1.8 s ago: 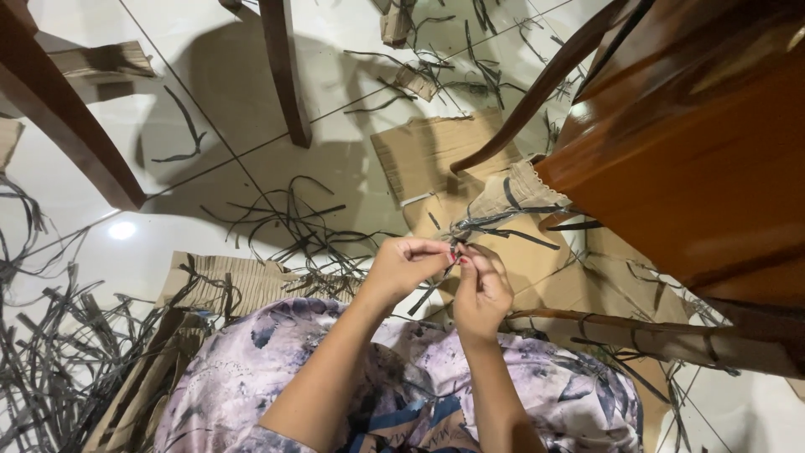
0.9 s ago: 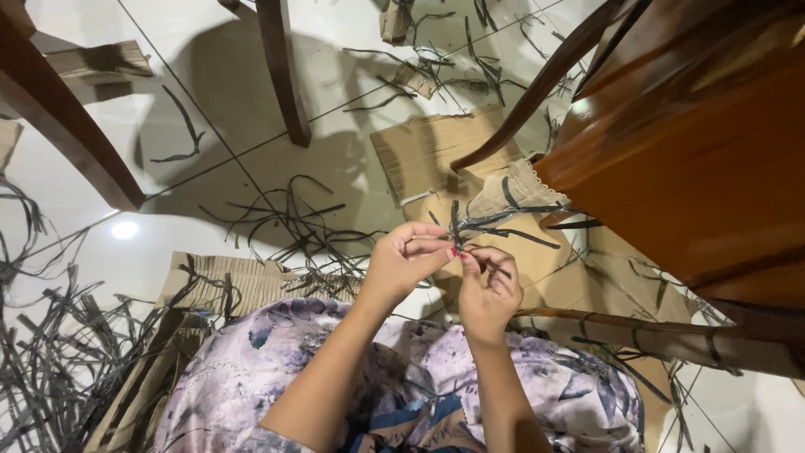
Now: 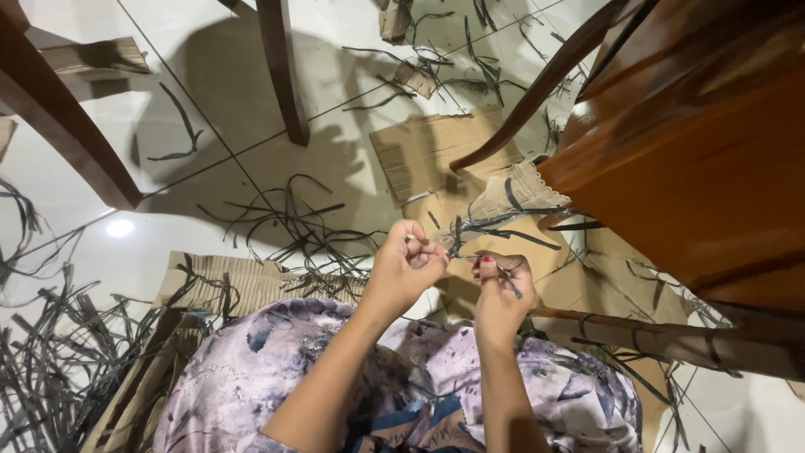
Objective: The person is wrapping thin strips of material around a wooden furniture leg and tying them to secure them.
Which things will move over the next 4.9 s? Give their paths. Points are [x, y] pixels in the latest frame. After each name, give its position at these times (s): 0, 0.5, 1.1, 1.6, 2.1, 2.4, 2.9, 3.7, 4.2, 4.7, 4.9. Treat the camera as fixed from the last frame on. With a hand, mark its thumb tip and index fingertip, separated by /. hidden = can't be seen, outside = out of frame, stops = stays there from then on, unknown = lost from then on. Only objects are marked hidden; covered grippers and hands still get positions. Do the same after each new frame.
thin black tying strip: [458, 255] [459, 241] [453, 237] stops
thin black tying strip: hidden hidden hidden hidden [385, 266] [407, 263] [424, 270] [439, 257] [439, 259] [438, 280] [440, 279]
left hand: [442, 263]/[424, 239] [425, 225]/[398, 215] [375, 249]/[379, 227] [369, 250]/[372, 228] [382, 260]/[385, 259] [385, 246]/[388, 263] [388, 230]/[385, 255] [415, 238]/[431, 216] [418, 257]/[419, 257] [439, 273]/[451, 273] [438, 274]/[449, 276]
right hand: [487, 257]/[487, 265] [507, 251]/[509, 264] [408, 294]/[405, 288] [362, 278]/[364, 279] [391, 272]/[392, 265] [424, 281]/[421, 269] [448, 298]/[443, 296] [469, 243]/[466, 252] [466, 253]/[464, 259] [430, 290]/[428, 288] [429, 288]/[430, 282]

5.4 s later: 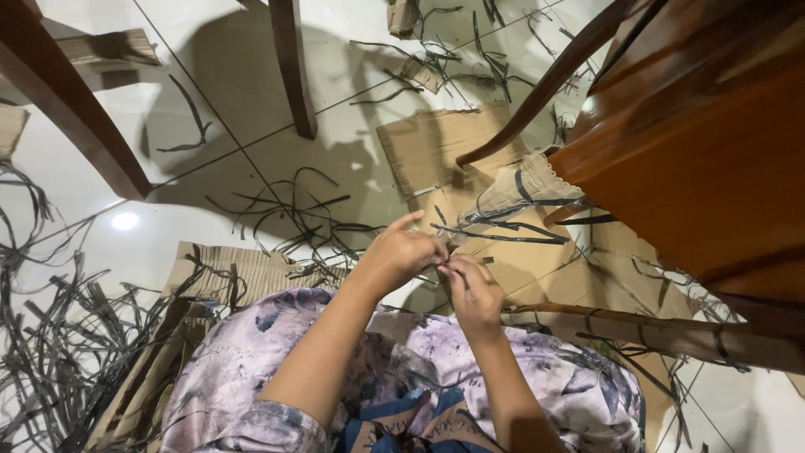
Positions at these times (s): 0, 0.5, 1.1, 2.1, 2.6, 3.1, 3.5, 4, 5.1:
left hand: [445, 262]/[440, 259] [440, 236]/[433, 224] [429, 256]/[429, 228] [390, 231]/[404, 236] [440, 246]/[441, 254] [452, 253]/[446, 244] [451, 255]/[447, 249] [447, 258]/[444, 248] [443, 264]/[442, 255]
right hand: [443, 264]/[445, 265] [442, 257]/[436, 260] [447, 261]/[441, 256] [457, 265]/[462, 263] [471, 249]/[478, 256] [458, 272]/[460, 272] [432, 286]/[433, 282] [446, 268]/[452, 258] [446, 256]/[451, 252]

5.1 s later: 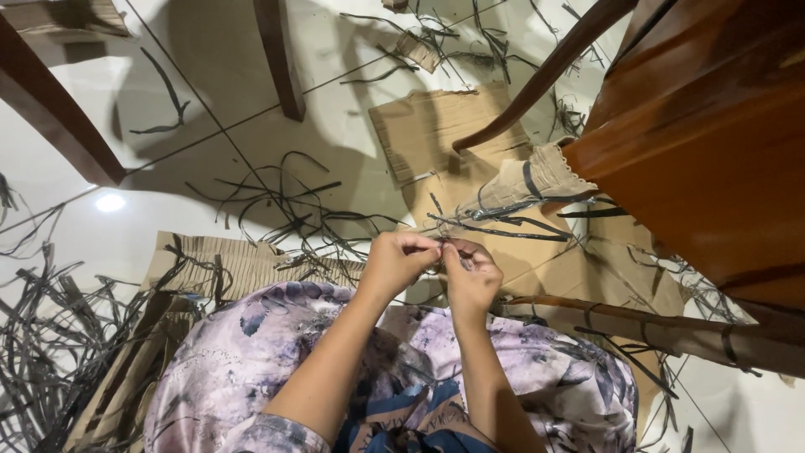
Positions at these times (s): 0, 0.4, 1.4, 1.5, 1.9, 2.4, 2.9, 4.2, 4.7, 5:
thin black tying strip: hidden hidden hidden hidden hidden [366, 254] [368, 260] [434, 247] [430, 248] [427, 250]
left hand: [441, 255]/[440, 246] [441, 254]/[438, 236] [434, 251]/[434, 245] [431, 249]/[431, 243] [411, 231]/[414, 224] [328, 245]/[338, 237] [327, 241]/[336, 237] [411, 234]/[422, 208] [409, 243]/[417, 235] [418, 249]/[414, 249]
right hand: [444, 247]/[449, 243] [445, 246]/[446, 245] [451, 253]/[458, 251] [464, 263]/[469, 262] [470, 245]/[475, 241] [391, 276]/[388, 261] [393, 275]/[395, 273] [478, 261]/[476, 254] [443, 242]/[443, 243] [442, 269]/[435, 267]

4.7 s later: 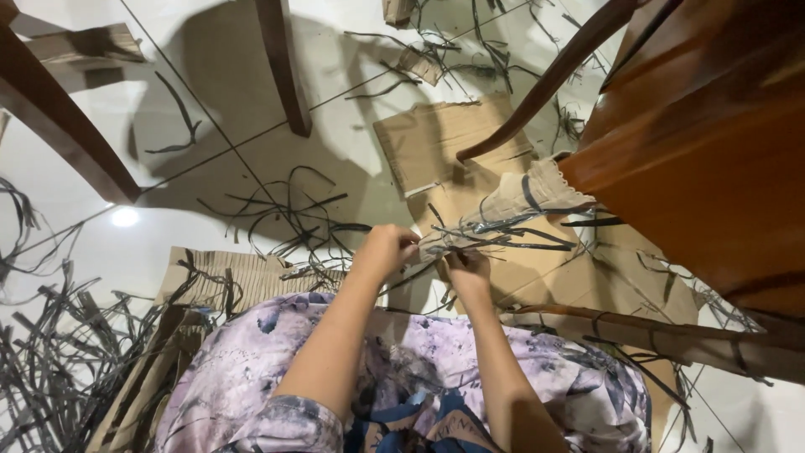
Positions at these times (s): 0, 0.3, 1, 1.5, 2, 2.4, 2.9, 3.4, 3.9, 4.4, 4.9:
thin black tying strip: [433, 254] [429, 256] [423, 269] [425, 266] [423, 261] [424, 264] [424, 261] [430, 252] [432, 257] stops
left hand: [411, 249]/[419, 241] [420, 256]/[416, 255] [427, 267]/[426, 260] [426, 270]/[423, 259] [424, 279]/[421, 265] [427, 278]/[420, 269] [409, 249]/[417, 262] [402, 232]/[417, 239] [429, 262]/[427, 257] stops
right hand: [446, 248]/[447, 249] [444, 275]/[437, 273] [418, 288]/[411, 286] [428, 277]/[432, 270] [422, 261]/[428, 265] [430, 266]/[428, 273] [430, 278]/[425, 294] [448, 259]/[445, 265] [446, 278]/[443, 288] [416, 286]/[408, 300] [431, 266]/[433, 263]

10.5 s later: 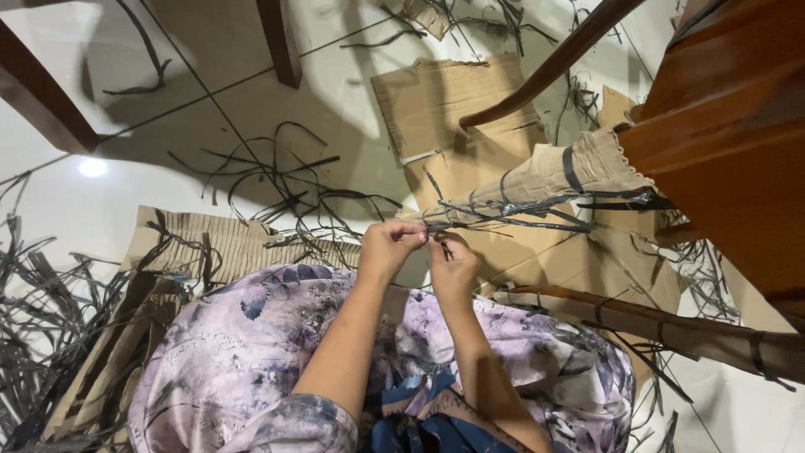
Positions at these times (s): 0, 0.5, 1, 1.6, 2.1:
right hand: [431, 242]/[432, 241] [430, 241]/[434, 232] [432, 241]/[435, 232] [424, 245]/[427, 231] [439, 262]/[432, 258]

